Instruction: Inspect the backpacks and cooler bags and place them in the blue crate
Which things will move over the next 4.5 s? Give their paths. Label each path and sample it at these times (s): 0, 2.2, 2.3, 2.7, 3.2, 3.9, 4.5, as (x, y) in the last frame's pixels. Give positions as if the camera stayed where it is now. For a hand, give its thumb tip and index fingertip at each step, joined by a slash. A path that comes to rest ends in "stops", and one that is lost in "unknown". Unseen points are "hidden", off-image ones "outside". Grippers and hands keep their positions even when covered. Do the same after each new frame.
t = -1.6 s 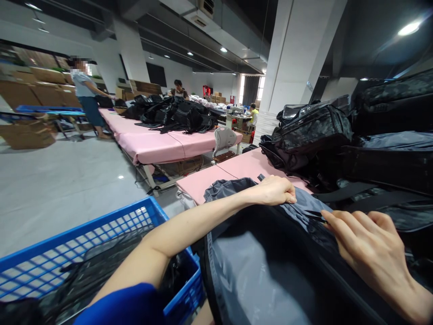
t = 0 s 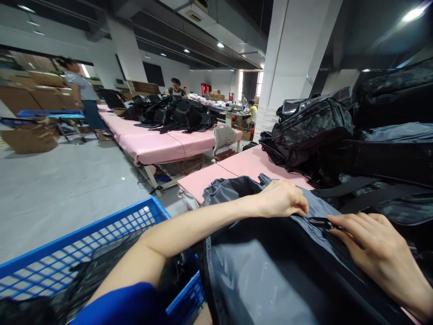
black camouflage backpack with gray lining: (288, 257) (263, 260) (261, 262) (256, 254) (254, 253) (243, 246) (243, 246)
small black thread snips: (323, 223) hidden hidden hidden (296, 208) (252, 196) (251, 197)
left hand: (307, 214)/(305, 215) (255, 199)/(258, 198) (257, 212)/(259, 209) (246, 204)/(247, 204) (241, 203)/(245, 198) (243, 198)/(247, 192) (244, 198)/(247, 192)

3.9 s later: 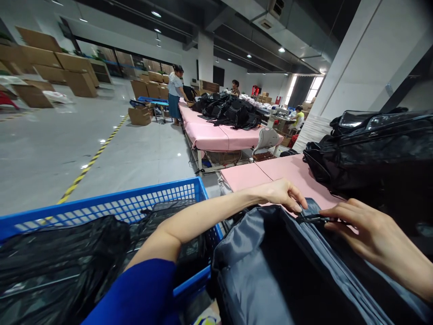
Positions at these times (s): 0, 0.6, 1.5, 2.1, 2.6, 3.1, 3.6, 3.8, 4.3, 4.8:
black camouflage backpack with gray lining: (298, 269) (298, 270) (299, 269) (298, 272) (307, 280) (311, 293) (303, 280) (303, 279) stops
small black thread snips: (319, 218) (316, 219) (327, 220) (319, 221) (333, 227) (352, 235) (327, 224) stops
left hand: (304, 216)/(307, 210) (305, 217)/(308, 210) (305, 217)/(308, 209) (307, 219)/(309, 212) (317, 229)/(314, 219) (316, 218)/(311, 209) (310, 212)/(313, 207) stops

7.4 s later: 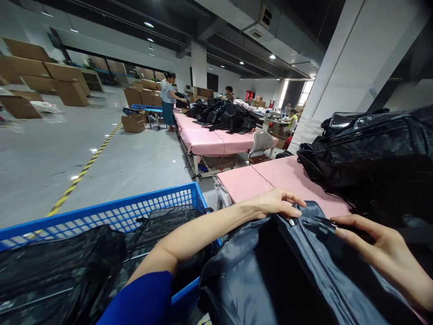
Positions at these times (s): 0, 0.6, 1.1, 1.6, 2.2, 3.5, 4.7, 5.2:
black camouflage backpack with gray lining: (294, 269) (293, 267) (293, 268) (295, 277) outside outside hidden outside
small black thread snips: (329, 224) (310, 222) (311, 224) (364, 217) outside outside outside outside
left hand: (305, 219)/(306, 208) (303, 214)/(306, 206) (302, 215)/(304, 207) (306, 227)/(306, 216) (316, 223)/(307, 210) (375, 305)/(372, 307) unknown
right hand: (335, 228)/(331, 222) (322, 227)/(315, 222) (324, 224)/(317, 223) (374, 221)/(367, 217) outside outside outside outside

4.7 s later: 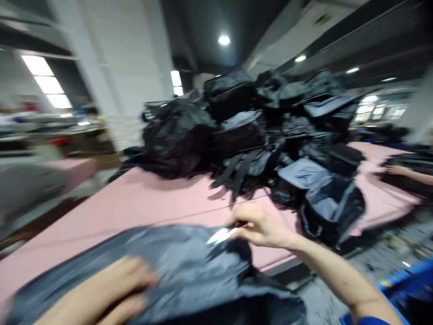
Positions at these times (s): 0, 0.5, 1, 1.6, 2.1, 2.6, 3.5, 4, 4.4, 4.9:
black camouflage backpack with gray lining: hidden (200, 243) (175, 265) (167, 285) (157, 297) (159, 297) (156, 296) (157, 293) (157, 297) (161, 305)
small black thread snips: (223, 235) (221, 242) (218, 250) (215, 296) (213, 197) (198, 224) (192, 232) (190, 226) (193, 231) (202, 252)
right hand: (228, 243)/(227, 234) (206, 285)/(198, 278) (239, 241)/(215, 234) (233, 261)/(201, 267) (210, 201)/(207, 194) (190, 230)/(193, 229) (203, 230)/(195, 225) (199, 228)/(194, 221) (206, 228)/(197, 227) (216, 245)/(208, 242)

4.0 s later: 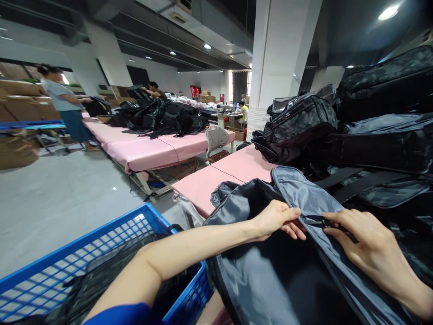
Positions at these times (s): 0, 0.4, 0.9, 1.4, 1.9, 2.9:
black camouflage backpack with gray lining: (291, 253) (291, 255) (290, 262) (288, 265) (290, 274) (296, 279)
small black thread snips: (319, 221) (321, 227) (333, 255) (326, 269) (328, 273) (329, 266)
left hand: (307, 210)/(304, 229) (308, 210)/(304, 229) (315, 226)/(302, 217) (304, 242)/(300, 240) (309, 255)/(305, 251) (307, 249)/(310, 255)
right hand: (329, 230)/(324, 220) (337, 235)/(327, 227) (354, 263)/(343, 251) (344, 273)/(331, 264) (344, 285)/(338, 269) (337, 273)/(329, 258)

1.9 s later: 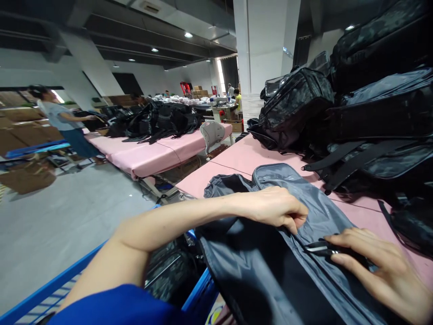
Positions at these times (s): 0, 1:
right hand: (337, 258)/(330, 243) (330, 247)/(322, 234)

